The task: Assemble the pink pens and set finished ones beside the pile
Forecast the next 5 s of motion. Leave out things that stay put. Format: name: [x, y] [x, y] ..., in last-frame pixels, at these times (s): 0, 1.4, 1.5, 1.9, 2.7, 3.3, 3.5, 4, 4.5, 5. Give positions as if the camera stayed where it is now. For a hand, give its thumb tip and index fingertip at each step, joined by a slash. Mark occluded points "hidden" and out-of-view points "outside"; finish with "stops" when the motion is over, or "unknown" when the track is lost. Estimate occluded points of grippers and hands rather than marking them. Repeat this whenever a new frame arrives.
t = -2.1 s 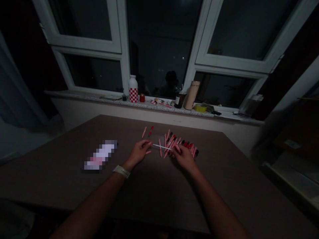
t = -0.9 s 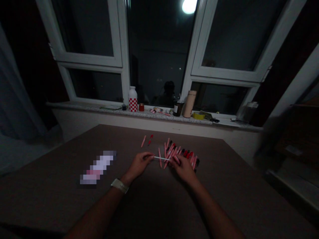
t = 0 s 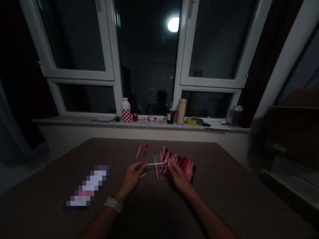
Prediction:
pink pen with white refill: [163, 163] [162, 172] [162, 173] [161, 174] [160, 179] [164, 170] [165, 168] [164, 171] stops
short pink pen barrel section: [143, 175] hidden hidden hidden hidden [145, 174] [145, 172] [146, 164] [146, 165] [148, 166]
left hand: [148, 164]/[147, 164] [152, 170]/[153, 169] [153, 170]/[155, 170] [153, 171]/[154, 173] [154, 171]/[154, 174] [146, 173]/[144, 171] [148, 172]/[145, 172] [150, 164]/[149, 163] [151, 165]/[150, 164] [151, 167]/[151, 165]
right hand: [168, 163]/[164, 168] [166, 170]/[162, 169] [165, 172]/[161, 171] [163, 174]/[160, 173] [158, 180]/[157, 181] [163, 171]/[163, 170] [166, 169]/[165, 168] [165, 172]/[163, 171] stops

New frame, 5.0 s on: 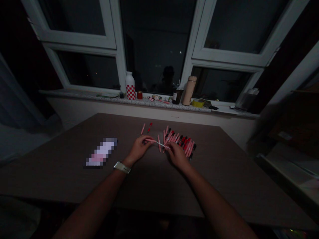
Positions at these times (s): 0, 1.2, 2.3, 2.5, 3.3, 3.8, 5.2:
short pink pen barrel section: [151, 140] [154, 148] [155, 145] [155, 143] [155, 140] [149, 136] [156, 143]
left hand: [154, 142]/[154, 140] [160, 149]/[159, 149] [158, 145]/[157, 148] [158, 145]/[159, 144] [154, 138]/[155, 141] [148, 135]/[149, 138] [158, 142]/[159, 145]

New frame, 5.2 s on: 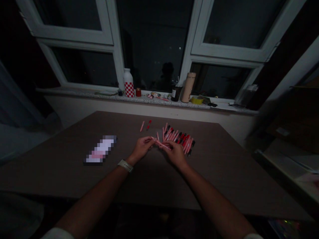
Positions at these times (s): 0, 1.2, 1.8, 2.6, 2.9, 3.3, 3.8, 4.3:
pink pen with white refill: [161, 145] [165, 144] [166, 143] [166, 143] [167, 142] stops
short pink pen barrel section: [155, 140] [147, 138] [150, 140] [150, 140] [151, 142] [151, 141] [150, 139] [149, 138]
left hand: [157, 139]/[158, 142] [147, 137]/[149, 140] [150, 140]/[151, 138] [150, 143]/[152, 139] [152, 144]/[155, 141] [154, 143]/[154, 142] [152, 139]/[152, 140] [152, 137]/[151, 139]
right hand: [161, 147]/[161, 144] [168, 144]/[167, 145] [171, 144]/[170, 145] [170, 144]/[169, 145] [171, 144]/[170, 145] stops

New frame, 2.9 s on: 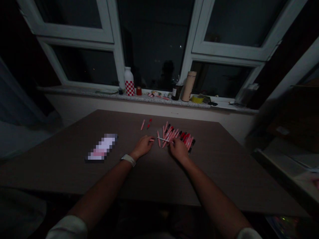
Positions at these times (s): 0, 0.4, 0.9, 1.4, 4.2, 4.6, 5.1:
left hand: [153, 142]/[155, 139] [154, 142]/[155, 141] [153, 138]/[153, 139] [153, 136]/[152, 138] [151, 136]/[152, 135] stops

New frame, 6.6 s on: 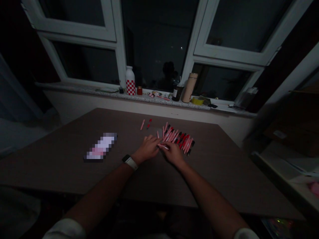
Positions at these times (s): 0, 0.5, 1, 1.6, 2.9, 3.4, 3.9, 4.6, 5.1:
pink pen with white refill: [162, 146] [163, 144] [163, 144] [163, 145] [162, 143] [164, 138] [166, 140] [146, 125] [141, 125]
left hand: [160, 147]/[163, 139] [159, 140]/[159, 142] [159, 139]/[159, 142] [159, 138]/[157, 146] [157, 137]/[155, 144] [156, 136]/[156, 141] [160, 143]/[162, 144] [142, 133]/[143, 132] [140, 129]/[139, 129]
right hand: [161, 146]/[160, 145] [163, 144]/[162, 144] [162, 145]/[161, 144] [162, 146]/[161, 144] [164, 141]/[163, 145] [175, 133]/[170, 136] [176, 133]/[174, 137] [169, 138]/[165, 140] [164, 141]/[161, 144]

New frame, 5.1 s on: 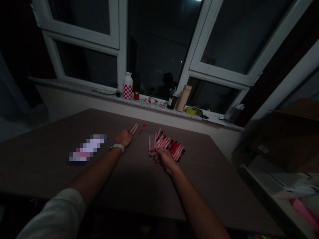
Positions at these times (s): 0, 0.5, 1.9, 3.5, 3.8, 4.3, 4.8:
right hand: [155, 147]/[152, 150] [153, 149]/[151, 151] [156, 145]/[155, 152] [157, 144]/[155, 152] [158, 143]/[155, 151] [156, 145]/[155, 153] [161, 143]/[158, 151]

